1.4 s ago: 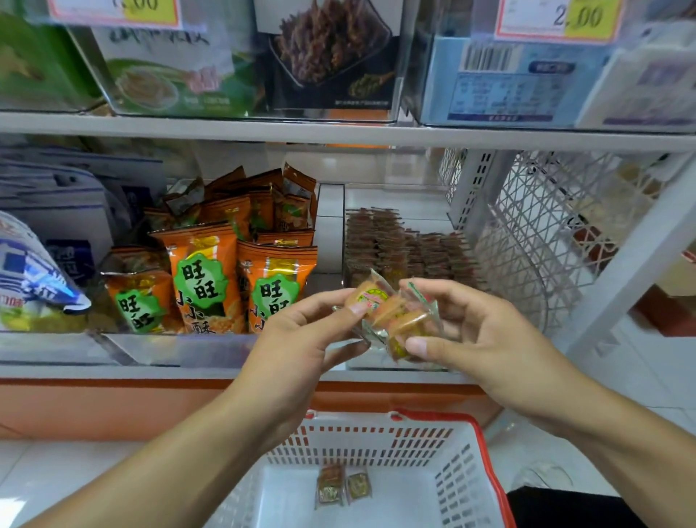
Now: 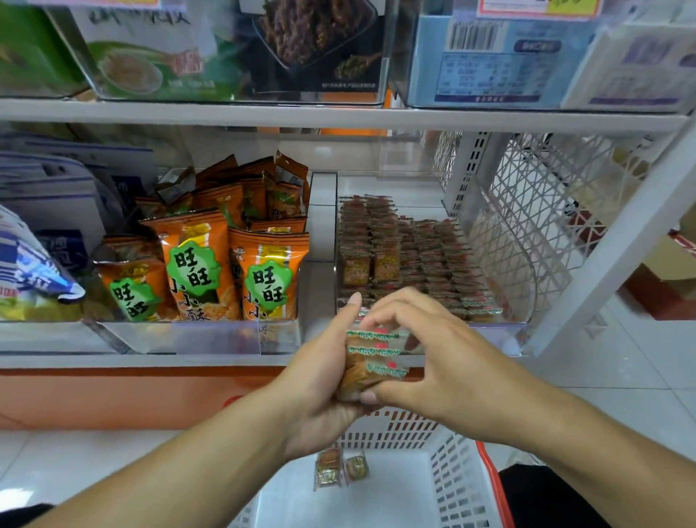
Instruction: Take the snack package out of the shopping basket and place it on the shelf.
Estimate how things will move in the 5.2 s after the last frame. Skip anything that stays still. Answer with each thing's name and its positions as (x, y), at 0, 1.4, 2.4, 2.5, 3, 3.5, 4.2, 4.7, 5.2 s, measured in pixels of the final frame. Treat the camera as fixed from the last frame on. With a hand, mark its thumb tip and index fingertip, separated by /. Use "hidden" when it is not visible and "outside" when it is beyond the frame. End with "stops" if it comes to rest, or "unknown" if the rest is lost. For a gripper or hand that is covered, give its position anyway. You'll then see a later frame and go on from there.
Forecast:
bunch of small clear-wrapped snack packets: (372, 359) (404, 213) stops
bunch of small clear-wrapped snack packets: (339, 468) (339, 468) (339, 468) (339, 468) (339, 468) (334, 454) (354, 443) (400, 320) (393, 297)
left hand: (362, 291)/(407, 332) (430, 317)/(387, 260) (395, 414)/(379, 405) (352, 479)/(342, 456) (329, 474)/(310, 461) (340, 465)/(331, 465) (348, 437)/(368, 433) (364, 323)/(394, 299) (413, 316)/(404, 288)
right hand: (358, 398)/(356, 328) (411, 216)/(405, 197) (392, 246)/(374, 248) (360, 333)/(345, 341) (354, 468)/(376, 453) (342, 465)/(357, 460) (366, 465)/(361, 437) (377, 336)/(374, 316) (379, 329)/(370, 311)

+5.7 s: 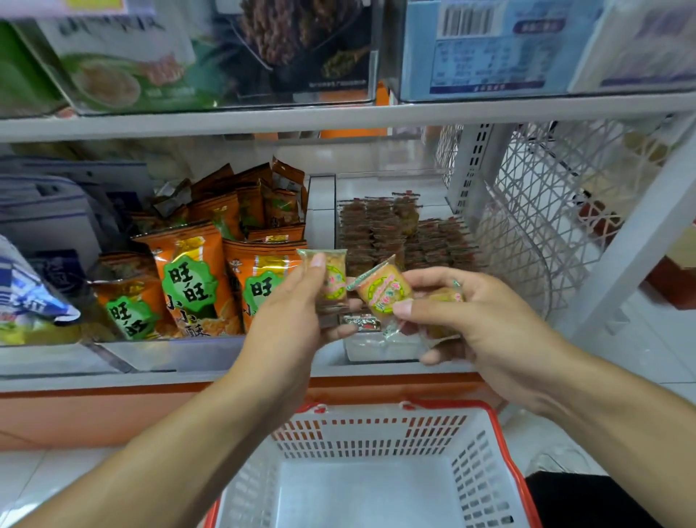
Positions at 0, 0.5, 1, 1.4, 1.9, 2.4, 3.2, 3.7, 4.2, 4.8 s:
bunch of small clear-wrapped snack packets: (383, 294) (380, 295) (385, 303) (383, 309) (390, 305) (397, 335) (392, 345) (396, 350) (387, 341) (439, 233)
left hand: (317, 254)/(343, 264) (344, 272)/(374, 276) (371, 286)/(376, 287) (366, 285)/(369, 294) (348, 271)/(368, 293) (377, 282)/(408, 318) (360, 284)/(423, 328) (359, 273)/(393, 309) (361, 290)/(410, 317) (441, 317)/(405, 271)
right hand: (392, 313)/(389, 283) (391, 312)/(384, 292) (396, 288)/(385, 295) (390, 309)/(386, 304) (402, 299)/(396, 284) (395, 345)/(399, 301) (392, 373)/(397, 319) (381, 392)/(384, 320) (376, 383)/(363, 296) (427, 248)/(437, 212)

